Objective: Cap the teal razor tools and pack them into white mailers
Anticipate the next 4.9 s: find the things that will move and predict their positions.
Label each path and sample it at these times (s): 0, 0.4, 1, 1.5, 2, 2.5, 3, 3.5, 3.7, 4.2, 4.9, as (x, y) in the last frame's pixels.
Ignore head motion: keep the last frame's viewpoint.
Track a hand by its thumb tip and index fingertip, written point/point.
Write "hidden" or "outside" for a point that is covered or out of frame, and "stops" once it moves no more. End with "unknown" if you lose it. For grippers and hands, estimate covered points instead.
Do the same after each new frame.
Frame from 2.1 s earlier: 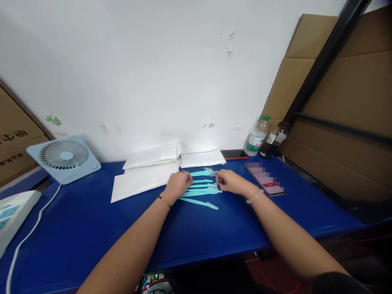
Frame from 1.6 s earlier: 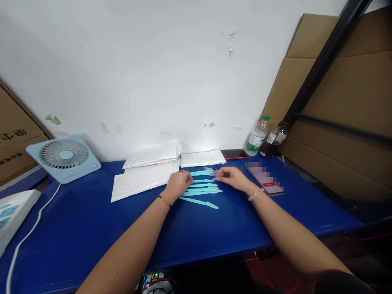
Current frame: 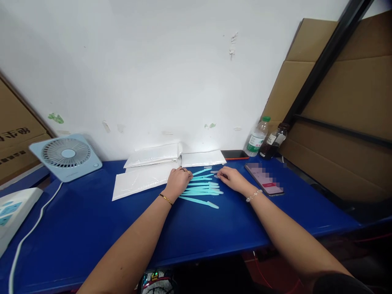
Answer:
left hand: (191, 176)/(191, 181) (192, 171)/(192, 173) (195, 175)/(191, 185) (200, 181)/(194, 187) (192, 180)/(192, 181) (194, 181)/(194, 183) (192, 176)/(191, 175) (188, 175)/(189, 177) (189, 175)/(189, 177) (202, 200)/(199, 177) (199, 193)/(198, 189)
right hand: (219, 176)/(219, 178) (221, 171)/(221, 172) (220, 171)/(218, 171) (218, 177)/(215, 177) (216, 176)/(216, 177) (213, 180)/(211, 181) (212, 166)/(208, 167) (218, 174)/(216, 175) (215, 175)/(214, 176) (209, 200)/(203, 175) (207, 194)/(203, 188)

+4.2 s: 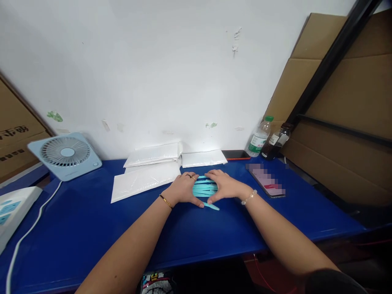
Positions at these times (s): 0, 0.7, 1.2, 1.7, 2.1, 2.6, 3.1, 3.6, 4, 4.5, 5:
white padded mailer: (145, 180) (145, 180) (153, 176) (165, 176) (161, 180) (158, 180) (161, 182) (166, 183) (184, 178) (195, 172) (203, 156)
bunch of teal razors: (204, 189) (203, 189) (203, 179) (220, 165) (209, 164) (207, 156) (201, 156) hidden hidden hidden hidden
left hand: (203, 201)/(200, 177) (199, 194)/(199, 190) (163, 190)/(158, 164) (169, 180)/(178, 167) (170, 182)/(181, 167) (167, 178)/(179, 163) (176, 179)/(186, 164) (173, 169)/(192, 161) (183, 169)/(200, 172) (189, 174)/(200, 177) (182, 166)/(190, 170)
right hand: (210, 201)/(204, 175) (208, 194)/(203, 188) (210, 186)/(211, 183) (219, 174)/(222, 174) (216, 167)/(215, 167) (219, 156)/(220, 157) (213, 150)/(211, 155) (186, 151)/(175, 130) (201, 144)/(203, 141) (221, 160)/(217, 157) (221, 150)/(221, 152)

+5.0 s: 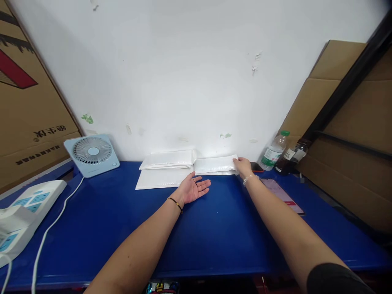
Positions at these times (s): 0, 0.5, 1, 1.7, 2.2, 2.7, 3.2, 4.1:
white padded mailer: (168, 158) (169, 159) (204, 175) (192, 174) (184, 170) (138, 159) (146, 186) (181, 191)
bunch of teal razors: hidden hidden hidden (231, 193) (219, 192) (210, 191) (211, 198) (211, 198)
teal razor tool: hidden hidden hidden hidden hidden hidden (236, 191) (243, 179)
left hand: (196, 172)/(203, 177) (185, 165)/(195, 168) (183, 167)/(188, 164) (177, 163)/(168, 150) (167, 158)/(162, 145) (111, 154)/(113, 144) (126, 171)/(105, 164) (180, 205)/(182, 191)
right hand: (234, 160)/(233, 161) (198, 162)/(195, 163) (231, 174)/(234, 177) (225, 195)/(221, 182) (214, 194)/(213, 190) (214, 198)/(212, 190) (246, 187)/(244, 185) (257, 190)/(255, 190)

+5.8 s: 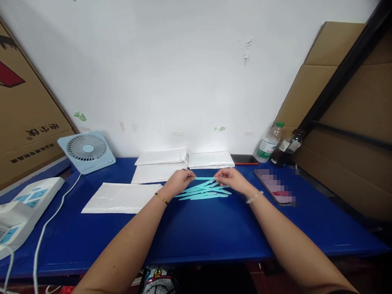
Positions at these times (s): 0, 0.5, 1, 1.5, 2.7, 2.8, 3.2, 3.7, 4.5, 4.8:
teal razor tool: hidden hidden hidden hidden (222, 196) (222, 196) (222, 196) (216, 192) (203, 181) (206, 182)
left hand: (193, 177)/(195, 179) (194, 179)/(195, 178) (190, 177)/(192, 181) (194, 184)/(193, 185) (197, 185)/(196, 188) (196, 182)/(195, 186) (202, 187)/(202, 183) (203, 188)/(201, 193) (194, 179)/(194, 177) (202, 186)/(202, 182)
right hand: (216, 178)/(216, 178) (214, 181)/(211, 180) (217, 176)/(217, 178) (211, 183)/(210, 183) (213, 183)/(213, 186) (215, 181)/(214, 183) (225, 175)/(222, 175) (236, 203)/(235, 198) (225, 185)/(227, 182) (226, 196)/(226, 194)

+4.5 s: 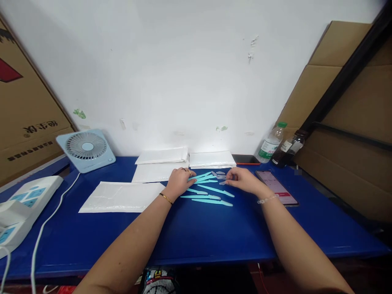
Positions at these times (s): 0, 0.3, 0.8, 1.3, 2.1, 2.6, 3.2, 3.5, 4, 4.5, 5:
teal razor tool: (216, 190) (212, 194) (212, 190) (204, 180) hidden hidden hidden hidden hidden hidden hidden
teal razor tool: hidden hidden (197, 198) (197, 198) (208, 185) (210, 187) hidden hidden hidden hidden hidden
teal razor tool: hidden hidden (200, 204) (200, 204) (200, 204) (200, 204) (209, 194) (207, 183) hidden hidden hidden
teal razor tool: (213, 202) (213, 202) (213, 202) (213, 202) (213, 202) (213, 202) (213, 202) (213, 202) (216, 200) (205, 183) hidden
left hand: (195, 178)/(195, 177) (204, 187)/(204, 182) (205, 191)/(203, 190) (196, 182)/(196, 179) (199, 180)/(195, 187) (205, 199)/(203, 193) (198, 196)/(199, 198) (196, 185)/(196, 188) (210, 204)/(208, 202) (197, 184)/(197, 188) (199, 182)/(197, 184)
right hand: (227, 185)/(229, 183) (228, 196)/(228, 194) (226, 193)/(224, 190) (225, 180)/(225, 178) (214, 184)/(210, 184) (221, 191)/(219, 190) (217, 195)/(216, 197) (221, 184)/(221, 185) (232, 205)/(230, 204) (226, 181)/(225, 181) (223, 176)/(224, 177)

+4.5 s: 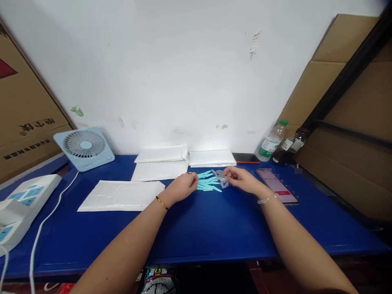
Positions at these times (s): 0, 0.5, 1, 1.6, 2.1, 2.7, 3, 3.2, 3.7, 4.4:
teal razor tool: hidden (204, 180) (208, 181) (208, 180) (209, 196) (203, 198) stops
teal razor tool: hidden hidden hidden hidden hidden (205, 181) (206, 179) (205, 179) (206, 177) (209, 189)
left hand: (197, 183)/(196, 187) (199, 180)/(197, 183) (200, 180)/(201, 189) (202, 183)/(201, 192) (207, 198)/(205, 199) (198, 184)/(196, 186) (197, 179)/(197, 183) (196, 178)/(196, 181) (196, 178)/(196, 181) (202, 185)/(201, 189)
right hand: (226, 180)/(225, 180) (223, 174)/(224, 176) (223, 173)/(223, 172) (219, 179)/(221, 178) (225, 179)/(223, 180) (225, 185)/(224, 185) (222, 180)/(222, 180) (222, 180)/(219, 179) (220, 177)/(220, 174) (221, 183)/(219, 182)

